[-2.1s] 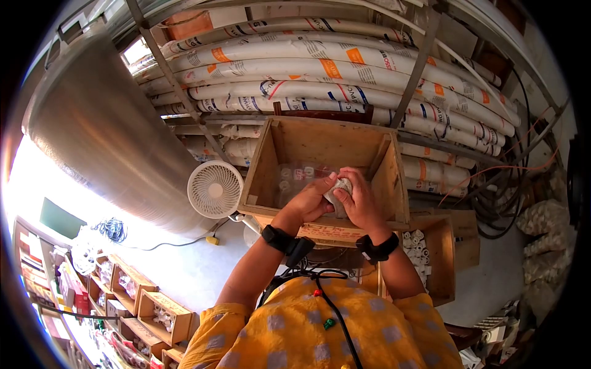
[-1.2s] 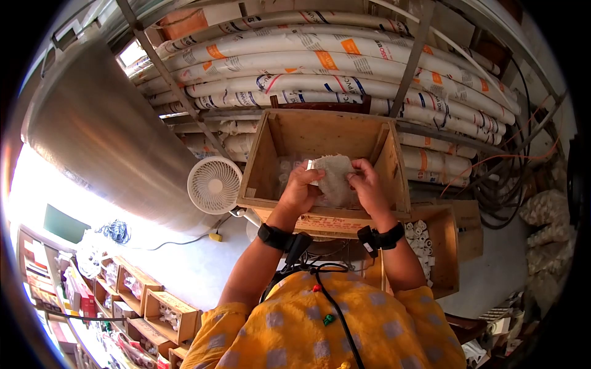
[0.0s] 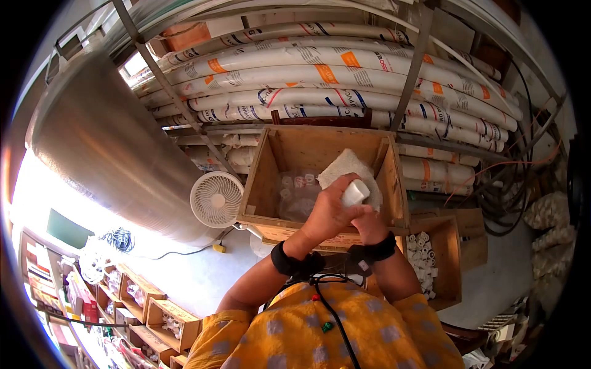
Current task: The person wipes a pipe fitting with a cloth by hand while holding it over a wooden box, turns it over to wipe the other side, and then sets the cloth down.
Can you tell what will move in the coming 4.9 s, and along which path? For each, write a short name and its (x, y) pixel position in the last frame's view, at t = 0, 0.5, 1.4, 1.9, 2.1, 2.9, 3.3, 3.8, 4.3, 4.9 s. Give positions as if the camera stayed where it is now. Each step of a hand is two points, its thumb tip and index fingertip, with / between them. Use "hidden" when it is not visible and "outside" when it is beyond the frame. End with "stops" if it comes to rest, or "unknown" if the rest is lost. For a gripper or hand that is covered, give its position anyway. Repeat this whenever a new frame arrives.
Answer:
white plastic pipe fitting: (356, 193) (331, 193) (332, 183) (329, 187) (330, 190) (330, 188) (333, 191) (330, 188) stops
off-white cloth rag: (349, 173) (350, 195) (346, 194) (344, 194) (346, 194) (347, 195) (353, 192) (349, 195) (344, 197) (343, 195)
left hand: (366, 203)/(360, 182) (329, 181)/(340, 183) (324, 185)/(338, 182) (323, 182)/(336, 179) (326, 186)/(340, 183) (327, 186)/(339, 187) (325, 185)/(338, 185) (330, 189)/(340, 189) (323, 183)/(338, 182) (324, 182)/(338, 181)
right hand: (349, 192)/(350, 177) (348, 191)/(339, 182) (344, 189)/(340, 181) (339, 194)/(339, 184) (339, 195)/(338, 183) (338, 196)/(339, 185) (342, 195)/(343, 180) (341, 196)/(342, 183) stops

